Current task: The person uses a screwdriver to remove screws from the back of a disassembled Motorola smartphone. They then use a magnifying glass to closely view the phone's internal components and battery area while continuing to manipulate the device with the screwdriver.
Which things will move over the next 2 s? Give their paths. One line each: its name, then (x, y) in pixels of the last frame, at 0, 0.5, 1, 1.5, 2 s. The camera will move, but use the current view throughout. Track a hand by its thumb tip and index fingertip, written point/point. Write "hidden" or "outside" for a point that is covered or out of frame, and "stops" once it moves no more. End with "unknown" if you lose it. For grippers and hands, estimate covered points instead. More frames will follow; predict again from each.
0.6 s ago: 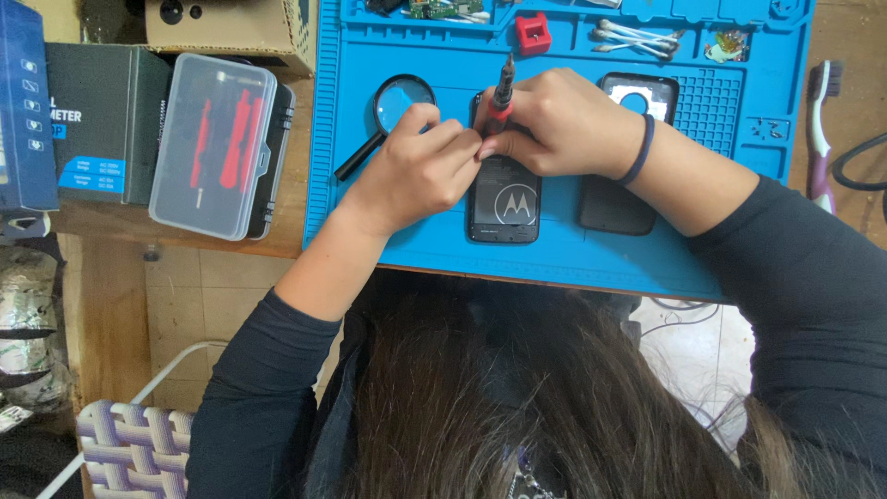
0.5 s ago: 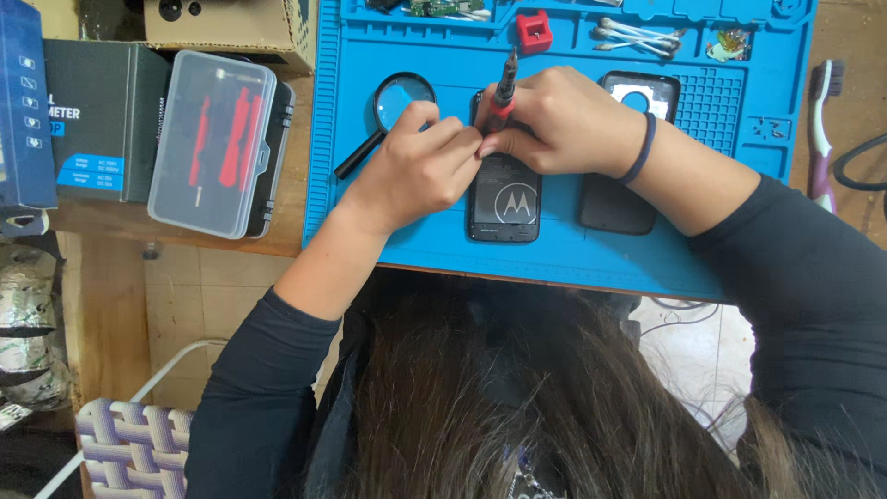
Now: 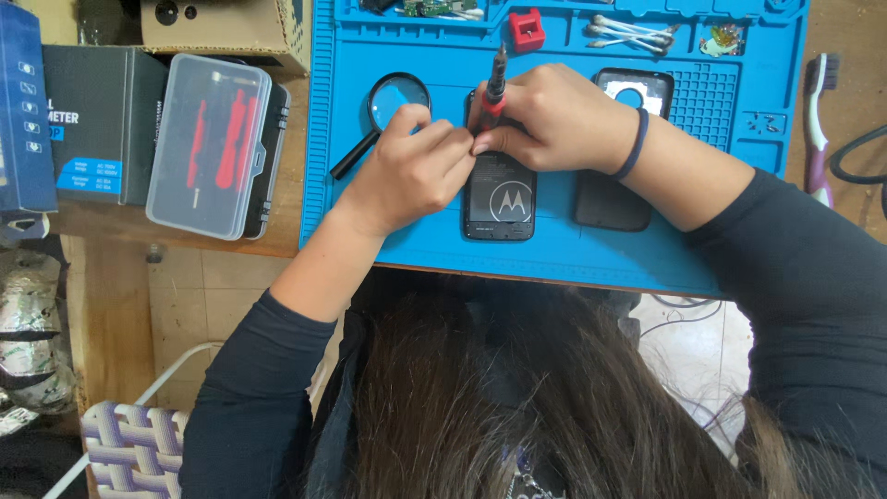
left hand: (473, 136)/(455, 161) (456, 123)/(451, 144) (469, 137)/(461, 149) (471, 145)/(458, 155) (474, 149)/(461, 148)

